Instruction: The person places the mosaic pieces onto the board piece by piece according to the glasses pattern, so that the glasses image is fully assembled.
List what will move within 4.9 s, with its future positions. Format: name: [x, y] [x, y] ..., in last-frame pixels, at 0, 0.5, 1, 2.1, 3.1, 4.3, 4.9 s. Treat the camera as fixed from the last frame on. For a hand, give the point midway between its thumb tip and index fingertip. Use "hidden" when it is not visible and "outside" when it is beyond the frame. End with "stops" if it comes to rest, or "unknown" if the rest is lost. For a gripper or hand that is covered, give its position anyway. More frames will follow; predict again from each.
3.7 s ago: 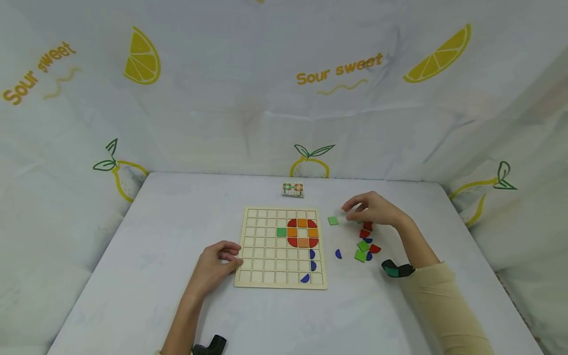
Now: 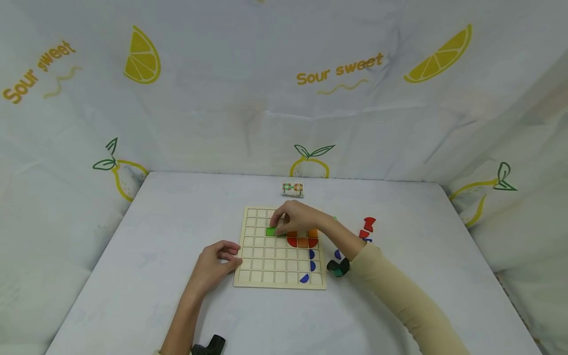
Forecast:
red quarter-circle tile: [370, 220] [370, 220] hidden [368, 217] [359, 208] [286, 209] [271, 222]
right hand: [280, 232] [301, 226] [342, 216] [375, 221] [365, 213] [290, 214] [276, 225]

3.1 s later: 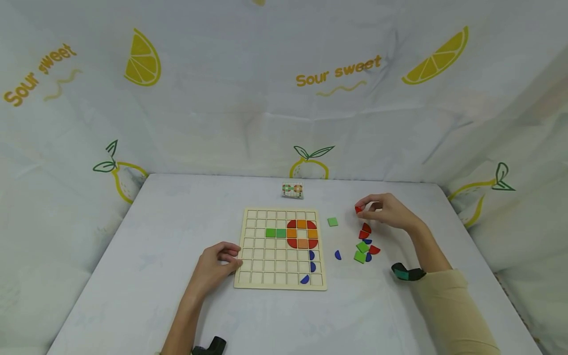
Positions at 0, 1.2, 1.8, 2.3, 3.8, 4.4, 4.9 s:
red quarter-circle tile: [359, 209] [285, 210] [271, 223] stops
right hand: [364, 213] [290, 215] [276, 226] [277, 224] [337, 220] [339, 224] [339, 224]

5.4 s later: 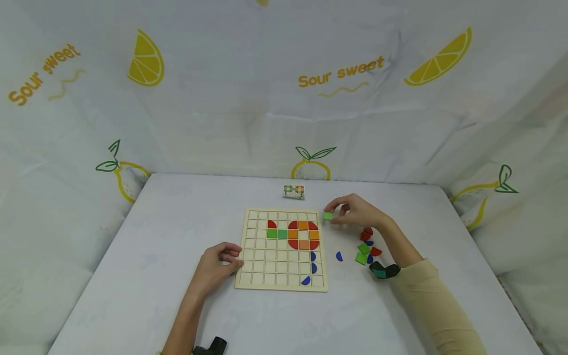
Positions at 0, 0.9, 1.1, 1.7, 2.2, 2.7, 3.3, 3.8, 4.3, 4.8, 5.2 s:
light green square tile: [328, 216] [281, 215] [271, 216] [261, 223] stops
right hand: [334, 219] [287, 219] [278, 219] [267, 226] [267, 228] [268, 225] [287, 214] [321, 213] [356, 222] [374, 230] [374, 231]

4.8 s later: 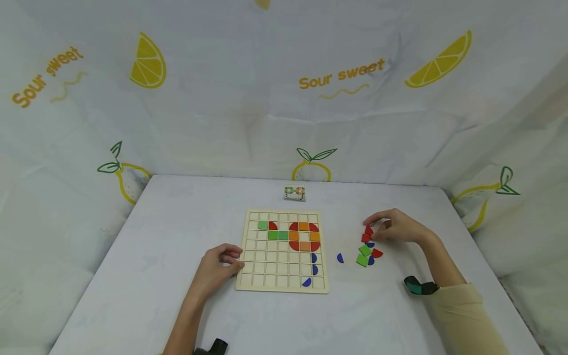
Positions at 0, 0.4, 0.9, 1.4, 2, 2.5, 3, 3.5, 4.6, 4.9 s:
red quarter-circle tile: [369, 231] [369, 230] [369, 230] [371, 230] [372, 227] [372, 225] [345, 215] [300, 212] [253, 223] [252, 223]
right hand: [374, 232] [375, 232] [376, 232] [376, 232] [378, 230] [377, 230] [352, 220] [306, 215] [256, 227] [256, 226]

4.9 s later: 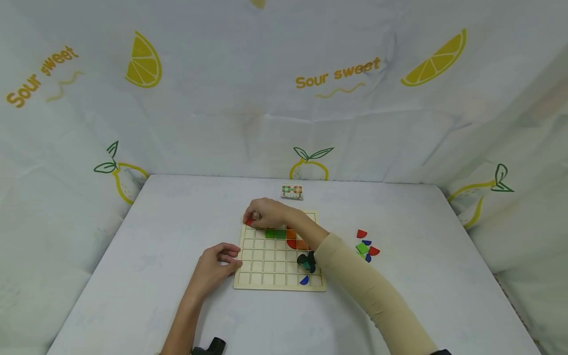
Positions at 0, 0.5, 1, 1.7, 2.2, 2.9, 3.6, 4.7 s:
green square tile: [362, 248] [362, 248] [362, 248] [362, 248] [362, 248] [362, 247] [361, 246] [311, 231]
right hand: [254, 225] [256, 224] [269, 220] [311, 226] [338, 234] [366, 250] [367, 248] [317, 234]

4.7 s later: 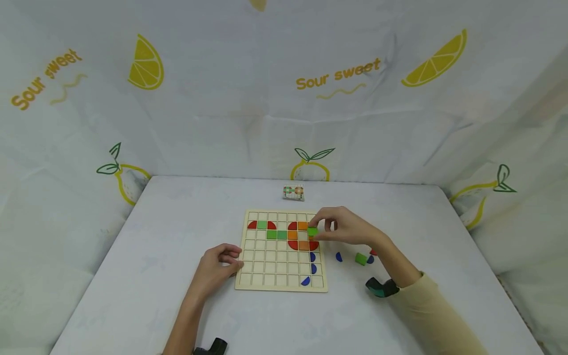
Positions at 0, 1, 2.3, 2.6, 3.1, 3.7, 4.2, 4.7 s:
green square tile: [312, 232] [254, 232] stops
right hand: [318, 235] [258, 236] [257, 239] [266, 236] [299, 233] [348, 228] [370, 234] [371, 233]

